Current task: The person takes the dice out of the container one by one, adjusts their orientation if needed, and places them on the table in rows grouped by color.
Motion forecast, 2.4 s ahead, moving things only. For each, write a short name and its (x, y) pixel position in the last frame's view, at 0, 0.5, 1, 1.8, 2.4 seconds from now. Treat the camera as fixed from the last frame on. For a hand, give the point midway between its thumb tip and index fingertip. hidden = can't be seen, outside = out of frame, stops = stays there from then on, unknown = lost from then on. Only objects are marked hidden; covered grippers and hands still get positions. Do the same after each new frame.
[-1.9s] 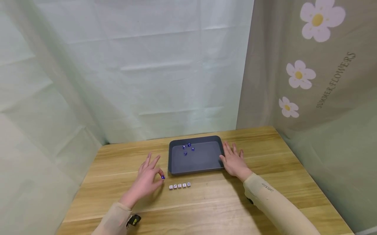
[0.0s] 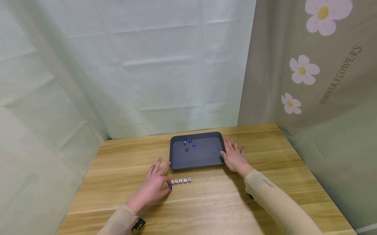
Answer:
left hand: (164, 190) (164, 191) (165, 190) (164, 190) (169, 181)

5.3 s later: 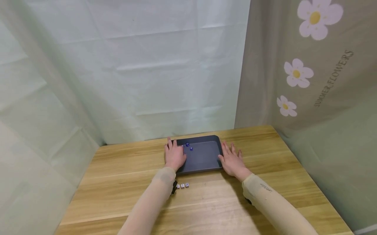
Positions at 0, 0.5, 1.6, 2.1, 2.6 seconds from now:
blue die: hidden hidden hidden (180, 169) (174, 178)
left hand: (176, 155) (175, 158) (177, 163) (173, 172) (166, 182)

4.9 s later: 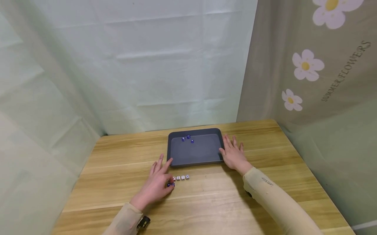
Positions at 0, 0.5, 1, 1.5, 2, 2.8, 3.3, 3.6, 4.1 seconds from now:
left hand: (166, 188) (167, 188) (167, 188) (168, 186) (169, 180) (174, 170) (179, 158) (181, 151) (182, 142)

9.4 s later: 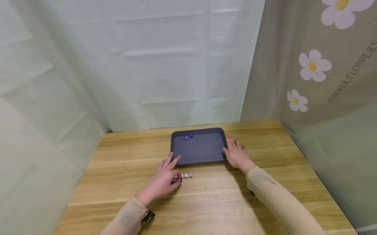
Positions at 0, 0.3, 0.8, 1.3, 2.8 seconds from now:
left hand: (174, 183) (174, 184) (175, 185) (174, 184) (174, 158)

